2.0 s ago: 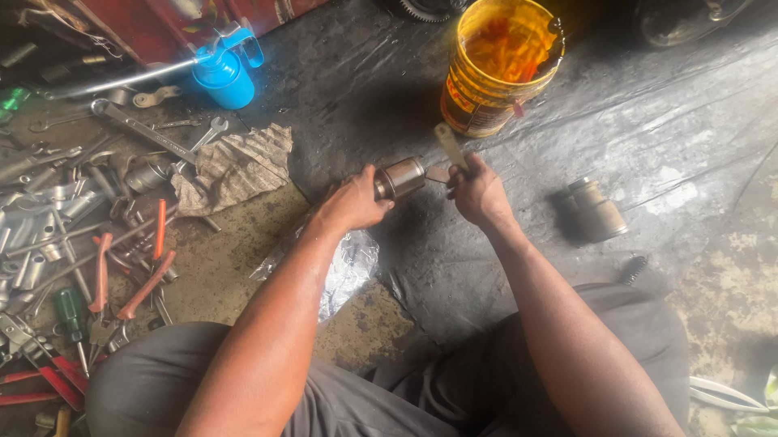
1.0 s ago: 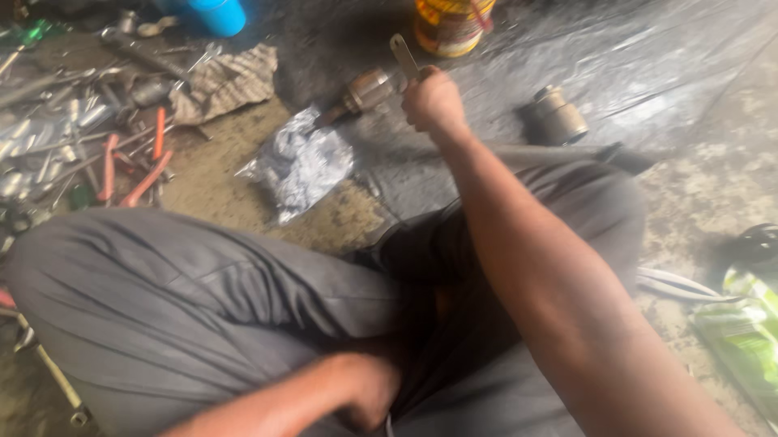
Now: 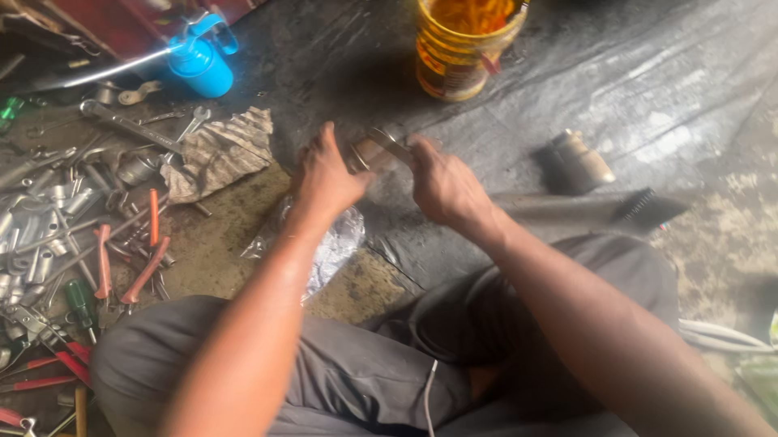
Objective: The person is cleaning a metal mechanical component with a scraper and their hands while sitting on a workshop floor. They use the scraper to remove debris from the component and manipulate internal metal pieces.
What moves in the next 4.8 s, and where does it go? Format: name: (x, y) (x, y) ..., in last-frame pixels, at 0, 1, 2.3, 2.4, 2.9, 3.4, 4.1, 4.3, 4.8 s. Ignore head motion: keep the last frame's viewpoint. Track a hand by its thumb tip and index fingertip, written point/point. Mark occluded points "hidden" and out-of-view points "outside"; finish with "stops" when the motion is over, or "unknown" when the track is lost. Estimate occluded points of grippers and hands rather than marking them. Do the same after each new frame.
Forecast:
cylindrical metal component with shaft: (371, 152) (415, 162) (371, 179) (375, 177) (371, 175) (369, 175) (373, 179) (371, 174) (372, 170)
flat metal scraper: (394, 147) (428, 139) (380, 156) (373, 174) (393, 150) (377, 158) (371, 161) (371, 154) (383, 149)
left hand: (375, 176)/(328, 121) (395, 178)/(391, 144) (367, 196)/(351, 158) (368, 201)/(349, 159) (367, 194)/(348, 157) (365, 194)/(351, 157) (347, 193)/(354, 155) (350, 187)/(353, 148) (354, 189)/(349, 150)
right hand: (420, 160)/(418, 148) (442, 157)/(438, 160) (387, 182)/(390, 178) (385, 188)/(389, 176) (405, 168)/(401, 184) (391, 176)/(395, 180) (388, 180)/(394, 177) (391, 176)/(397, 173) (392, 165)/(396, 175)

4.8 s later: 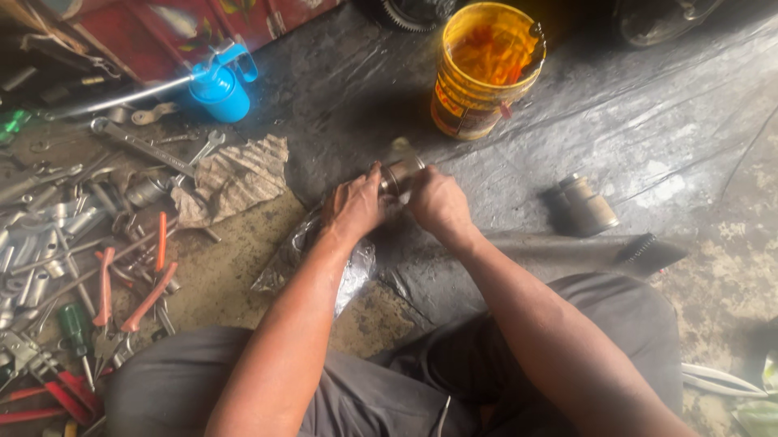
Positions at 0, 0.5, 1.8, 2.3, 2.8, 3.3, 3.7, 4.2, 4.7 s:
flat metal scraper: (407, 158) (403, 158) (414, 148) (402, 161) (394, 169) (408, 156) (408, 151) (395, 166) (410, 150)
left hand: (377, 195)/(374, 158) (389, 199)/(373, 161) (391, 197)/(374, 162) (391, 194)/(376, 161) (388, 193)/(373, 161) (392, 188)/(371, 172) (392, 190)/(374, 169) (389, 192)/(379, 176) (391, 193)/(371, 167)
right hand: (415, 173)/(419, 183) (416, 178)/(419, 183) (417, 186)/(424, 172) (418, 184)/(423, 180) (412, 194)/(415, 178) (416, 183)/(421, 180) (421, 171)/(428, 172) (417, 176)/(420, 175) (417, 180)/(417, 173)

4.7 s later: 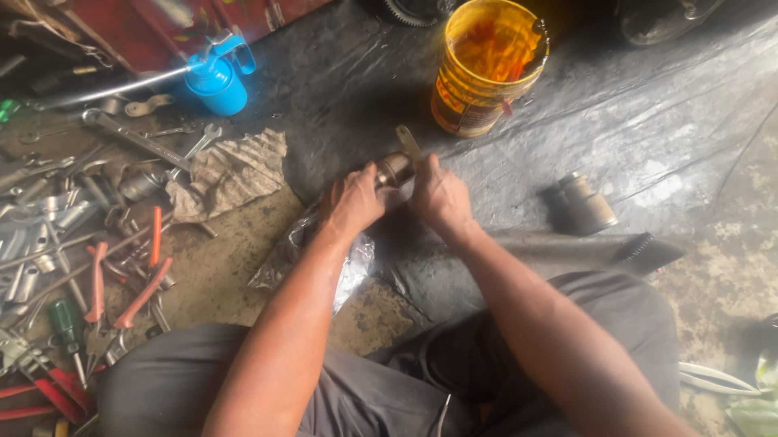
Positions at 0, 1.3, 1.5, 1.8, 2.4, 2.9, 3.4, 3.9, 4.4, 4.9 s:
flat metal scraper: (411, 146) (401, 149) (415, 140) (397, 158) (406, 152) (436, 129) (397, 161) (412, 150) (419, 148) (409, 156)
left hand: (391, 189)/(372, 163) (393, 183)/(375, 170) (389, 184)/(373, 165) (384, 186)/(374, 153) (375, 181)/(378, 147) (404, 189)/(364, 153) (390, 173)/(381, 148) (394, 190)/(380, 153) (387, 190)/(381, 157) (379, 181)/(383, 155)
right hand: (418, 176)/(418, 169) (426, 169)/(428, 163) (422, 168)/(425, 170) (423, 174)/(422, 169) (421, 171)/(422, 172) (442, 152)/(441, 158) (421, 174)/(420, 172) (425, 173)/(423, 169) (422, 168)/(422, 167) (420, 176)/(424, 173)

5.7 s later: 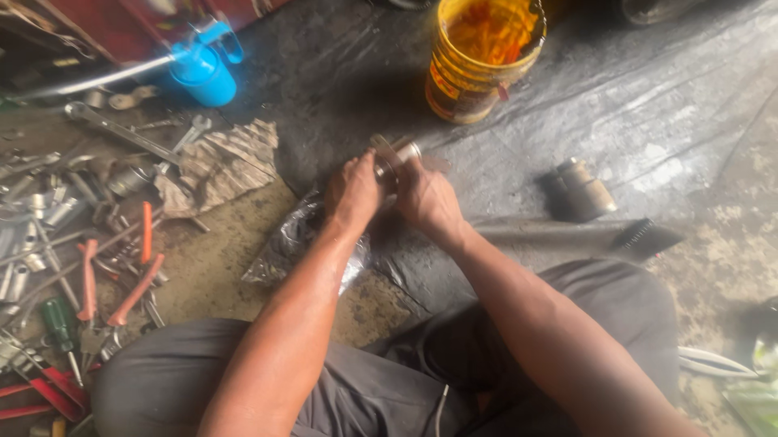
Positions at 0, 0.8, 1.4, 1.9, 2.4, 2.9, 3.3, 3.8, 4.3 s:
flat metal scraper: (388, 153) (388, 155) (387, 153) (393, 156) (413, 140) (393, 151) (390, 152) (407, 136) (404, 140)
left hand: (371, 170)/(371, 147) (386, 180)/(371, 146) (382, 182)/(371, 155) (393, 188)/(371, 149) (389, 184)/(370, 145) (391, 181)/(371, 146) (387, 179)/(370, 147) (396, 181)/(368, 144) (389, 184)/(365, 147)
right hand: (406, 173)/(406, 172) (405, 176)/(412, 168) (405, 171)/(407, 172) (408, 173)/(416, 167) (423, 155)/(425, 152) (413, 164)/(412, 163) (414, 164)/(415, 164) (419, 150)/(424, 154) (414, 167)/(420, 164)

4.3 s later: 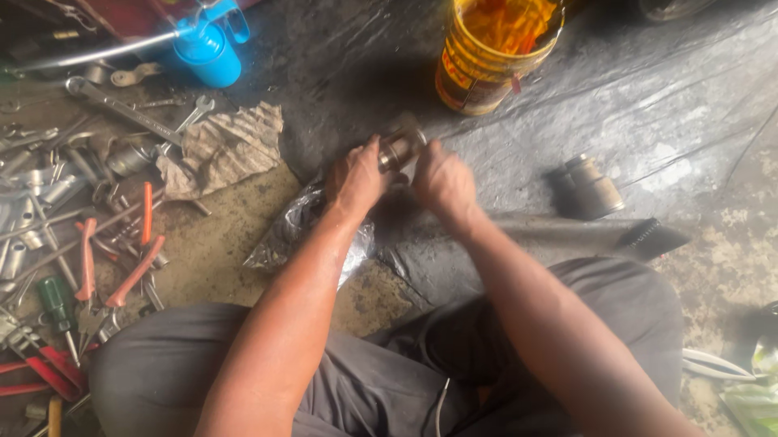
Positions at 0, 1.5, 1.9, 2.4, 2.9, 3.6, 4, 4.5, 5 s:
flat metal scraper: (415, 131) (421, 129) (427, 138) (407, 153) (422, 135) (417, 132) (412, 130) (395, 162) (411, 135)
right hand: (423, 160)/(430, 157) (429, 155)/(432, 156) (431, 164)/(434, 154) (420, 167)/(425, 163) (427, 165)/(429, 161) (421, 162)/(424, 159) (413, 156)/(419, 153) (409, 166)/(411, 164) (417, 159)/(425, 153)

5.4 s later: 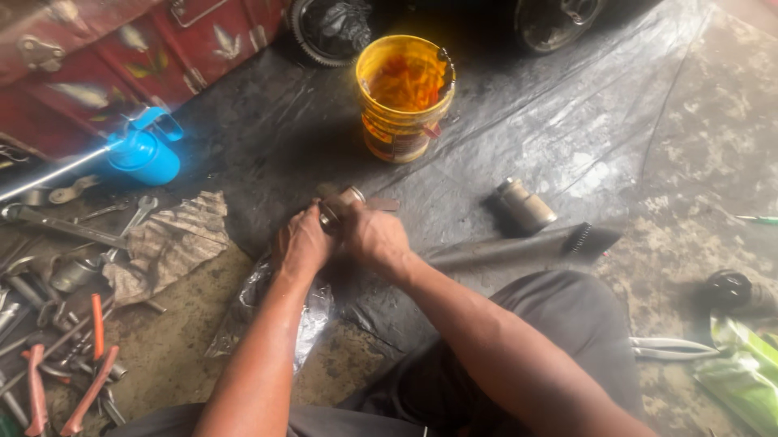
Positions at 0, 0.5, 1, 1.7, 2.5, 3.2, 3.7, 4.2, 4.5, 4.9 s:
flat metal scraper: (336, 202) (344, 191) (347, 186) (349, 187) (348, 183) (331, 202) (341, 189) (338, 196) (331, 200) (335, 205)
right hand: (355, 208)/(356, 213) (352, 209)/(356, 209) (356, 208)/(361, 206) (361, 201)/(366, 202) (354, 202)/(360, 204) (349, 209)/(355, 213) (350, 203)/(355, 206) (350, 205)/(358, 216) stops

